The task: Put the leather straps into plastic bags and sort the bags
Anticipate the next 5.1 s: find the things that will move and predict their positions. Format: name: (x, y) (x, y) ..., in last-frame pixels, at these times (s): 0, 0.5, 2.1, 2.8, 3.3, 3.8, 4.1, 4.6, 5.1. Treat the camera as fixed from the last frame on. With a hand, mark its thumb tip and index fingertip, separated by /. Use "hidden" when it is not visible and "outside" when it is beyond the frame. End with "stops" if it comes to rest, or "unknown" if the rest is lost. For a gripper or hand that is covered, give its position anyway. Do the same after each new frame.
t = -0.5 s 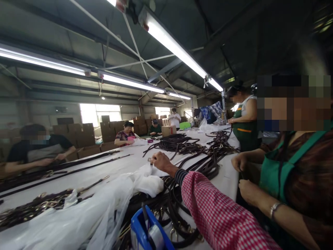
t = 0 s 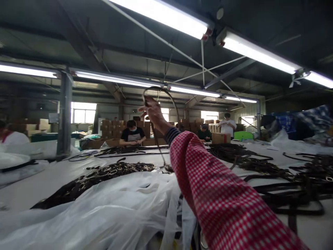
dark brown leather strap: (169, 97) (84, 167) (183, 175) (144, 163) outside outside outside outside (73, 225)
translucent white plastic bag: hidden hidden hidden (98, 249) outside outside outside outside outside
right hand: (150, 108)/(148, 103) (73, 120)/(68, 127) (158, 192)/(153, 193) (120, 143)/(126, 147) unknown

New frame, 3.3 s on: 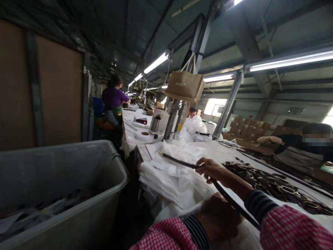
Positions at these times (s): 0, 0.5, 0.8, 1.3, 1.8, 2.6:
dark brown leather strap: (221, 190) (199, 174) (211, 174) (224, 193) (300, 227) outside
translucent white plastic bag: (247, 235) (254, 233) (260, 234) outside outside (249, 231)
left hand: (238, 226)/(235, 221) (239, 227)/(233, 221) (238, 226)/(234, 222) (234, 224)/(234, 221) (224, 206)/(239, 211) (209, 178)/(205, 174)
right hand: (200, 171)/(199, 166) (215, 185)/(206, 178) (225, 183)/(221, 182) (240, 204)/(231, 197) (252, 214)/(241, 206) outside

